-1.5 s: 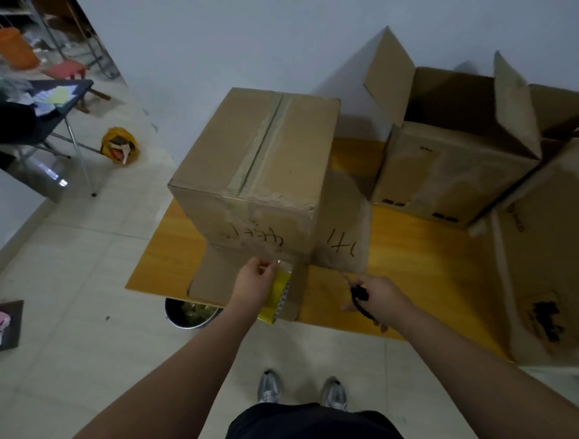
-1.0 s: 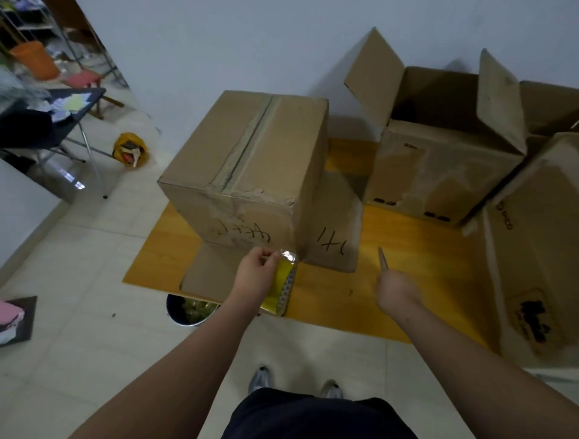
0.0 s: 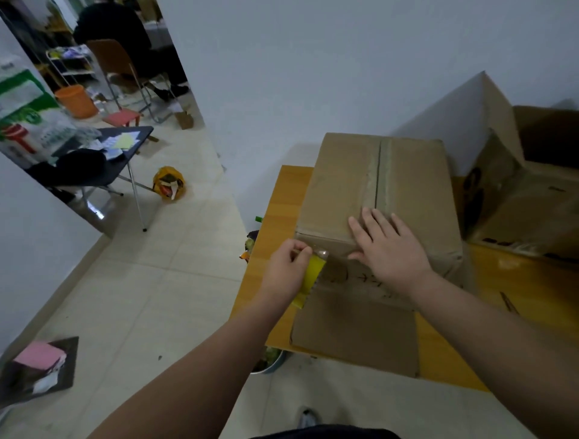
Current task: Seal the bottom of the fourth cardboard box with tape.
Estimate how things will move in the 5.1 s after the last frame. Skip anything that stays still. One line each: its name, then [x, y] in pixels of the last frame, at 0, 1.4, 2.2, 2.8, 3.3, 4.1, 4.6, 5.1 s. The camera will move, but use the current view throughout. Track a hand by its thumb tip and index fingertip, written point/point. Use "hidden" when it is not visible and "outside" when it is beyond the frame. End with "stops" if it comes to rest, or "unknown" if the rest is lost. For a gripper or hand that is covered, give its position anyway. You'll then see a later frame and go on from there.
yellow tape roll: [310, 279] [372, 250] [358, 237] [362, 243] stops
left hand: [308, 245]/[311, 250] [284, 208]/[282, 222] [267, 213]/[264, 232] [291, 238]/[289, 254] [283, 224]/[270, 228] [303, 250]/[309, 204] [309, 241]/[319, 216] [311, 247]/[318, 215]
right hand: [348, 251]/[356, 217] [361, 219]/[381, 242] [347, 207]/[346, 215] [345, 208]/[349, 215] [337, 207]/[342, 212] [332, 207]/[341, 211] [332, 206]/[341, 211] [331, 202]/[342, 213]

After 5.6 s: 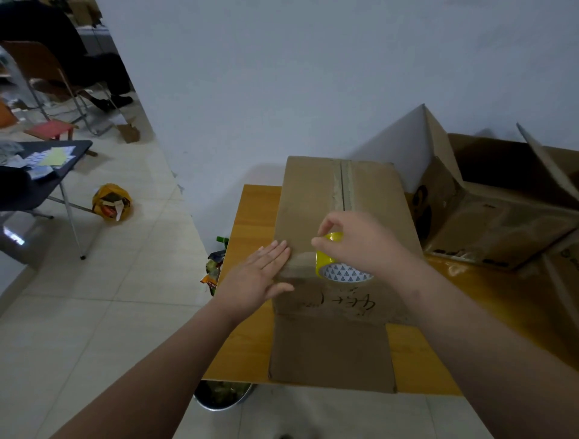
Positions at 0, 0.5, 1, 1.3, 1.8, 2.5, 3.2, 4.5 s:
cardboard box with handwriting: [344, 249] [344, 249] [344, 249] [344, 249] [344, 249] [344, 249] [344, 249] [313, 249]
yellow tape roll: [343, 262] [332, 298] [329, 289] [388, 260] [436, 277] [454, 275] [479, 297] [378, 334]
left hand: [292, 281]/[285, 253] [300, 281]/[300, 240] [309, 288]/[299, 240] [310, 288]/[299, 238] [324, 288]/[311, 241] [370, 290]/[362, 247] [366, 295]/[367, 250] [342, 275]/[333, 255]
right hand: [310, 235]/[317, 235] [347, 244]/[364, 273] [326, 301]/[336, 303] [356, 226]/[358, 216] [396, 236]/[392, 219] [454, 250]/[461, 270] [424, 267]/[468, 273] [359, 292]/[360, 264]

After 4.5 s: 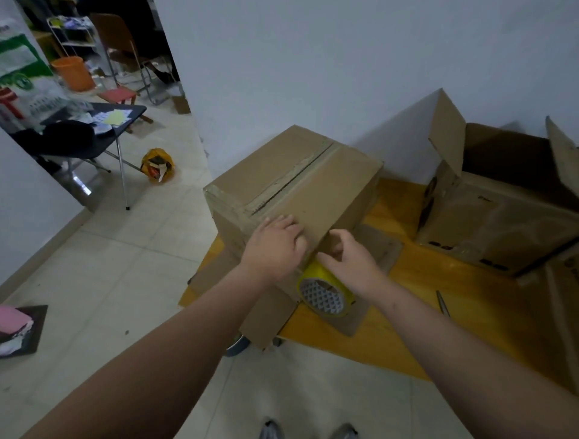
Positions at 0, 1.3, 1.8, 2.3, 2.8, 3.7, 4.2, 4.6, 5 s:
cardboard box with handwriting: [294, 213] [301, 220] [309, 217] stops
yellow tape roll: [326, 289] [251, 277] [247, 274] [247, 272] [252, 278] [259, 286] [269, 289] [275, 287] [272, 286]
black-handled scissors: [444, 308] [444, 308] [444, 308] [444, 308] [444, 308] [444, 308] [444, 308] [455, 317] [429, 319]
left hand: [301, 230]/[301, 215] [237, 212]/[221, 196] [251, 246]/[237, 242] [249, 238]/[241, 238] [256, 253]/[225, 246] [254, 266]/[252, 272] [288, 300]/[277, 298] [306, 300]/[286, 294] [306, 293]/[284, 287]
right hand: [315, 249]/[327, 228] [295, 223]/[295, 200] [293, 222]/[287, 199] [294, 225]/[288, 201] [243, 240]/[232, 214] [253, 258]/[245, 215] [322, 270]/[311, 254] [449, 331]/[450, 320] [421, 334]/[424, 313]

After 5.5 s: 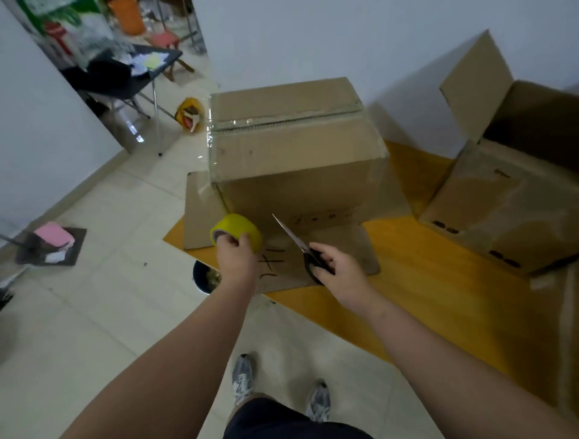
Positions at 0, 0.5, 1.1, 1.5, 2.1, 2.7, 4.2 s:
yellow tape roll: [236, 235] [234, 247] [233, 249] [228, 241] [227, 251] [234, 276] [365, 277]
black-handled scissors: [306, 251] [266, 224] [241, 209] [238, 206] [237, 211] [274, 239] [441, 304]
left hand: [241, 233]/[240, 241] [213, 219]/[215, 217] [219, 216]/[222, 223] [214, 218]/[216, 224] [217, 218]/[221, 225] [234, 244]/[232, 250] [375, 262]/[374, 260]
right hand: [314, 266]/[309, 242] [271, 245]/[277, 227] [253, 227]/[254, 217] [250, 225]/[248, 213] [250, 229]/[245, 217] [271, 257]/[284, 239] [385, 250]/[391, 241]

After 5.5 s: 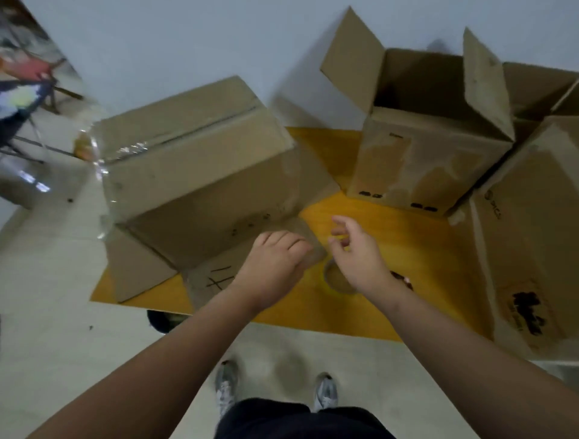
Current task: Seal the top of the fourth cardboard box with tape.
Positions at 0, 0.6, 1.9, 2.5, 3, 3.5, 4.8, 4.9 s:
cardboard box with handwriting: [199, 181] [184, 179] [198, 177] [192, 181] [195, 182] [195, 182] [191, 180] [197, 180]
left hand: [307, 260]/[309, 251] [101, 205]/[134, 176] [244, 214]/[250, 181] [231, 212]/[244, 191] [236, 210]/[243, 193] [154, 233]/[146, 189] [132, 212]/[138, 183] [146, 213]/[142, 185]
right hand: [328, 233]/[331, 212] [189, 173]/[248, 189] [288, 173]/[285, 167] [260, 212]/[273, 162] [259, 204]/[251, 176] [243, 222]/[250, 178] [175, 205]/[199, 184] [191, 215]/[200, 182]

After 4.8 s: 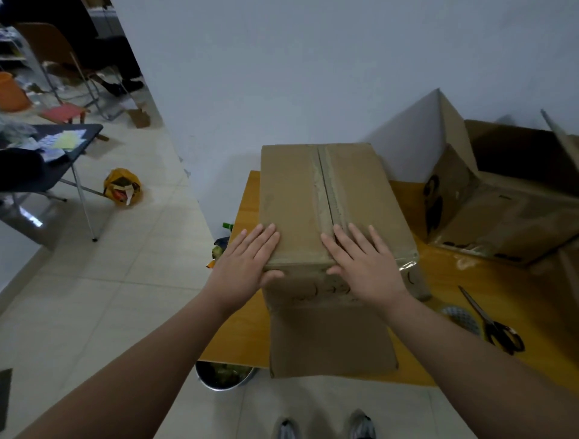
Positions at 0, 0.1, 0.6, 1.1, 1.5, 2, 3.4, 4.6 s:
cardboard box with handwriting: [330, 235] [332, 235] [332, 234] [335, 230] [330, 228] [332, 231] [286, 243] [317, 249]
left hand: [286, 268]/[271, 237] [294, 268]/[275, 239] [367, 260]/[354, 235] [401, 255]/[389, 220] [369, 265]/[349, 234] [275, 281]/[282, 236] [343, 277]/[335, 247] [260, 303]/[273, 252]
right hand: [325, 261]/[331, 238] [328, 269]/[331, 236] [372, 279]/[376, 236] [409, 229]/[407, 212] [409, 221]/[394, 225] [422, 228]/[405, 248] [350, 259]/[365, 237] [347, 243]/[400, 248]

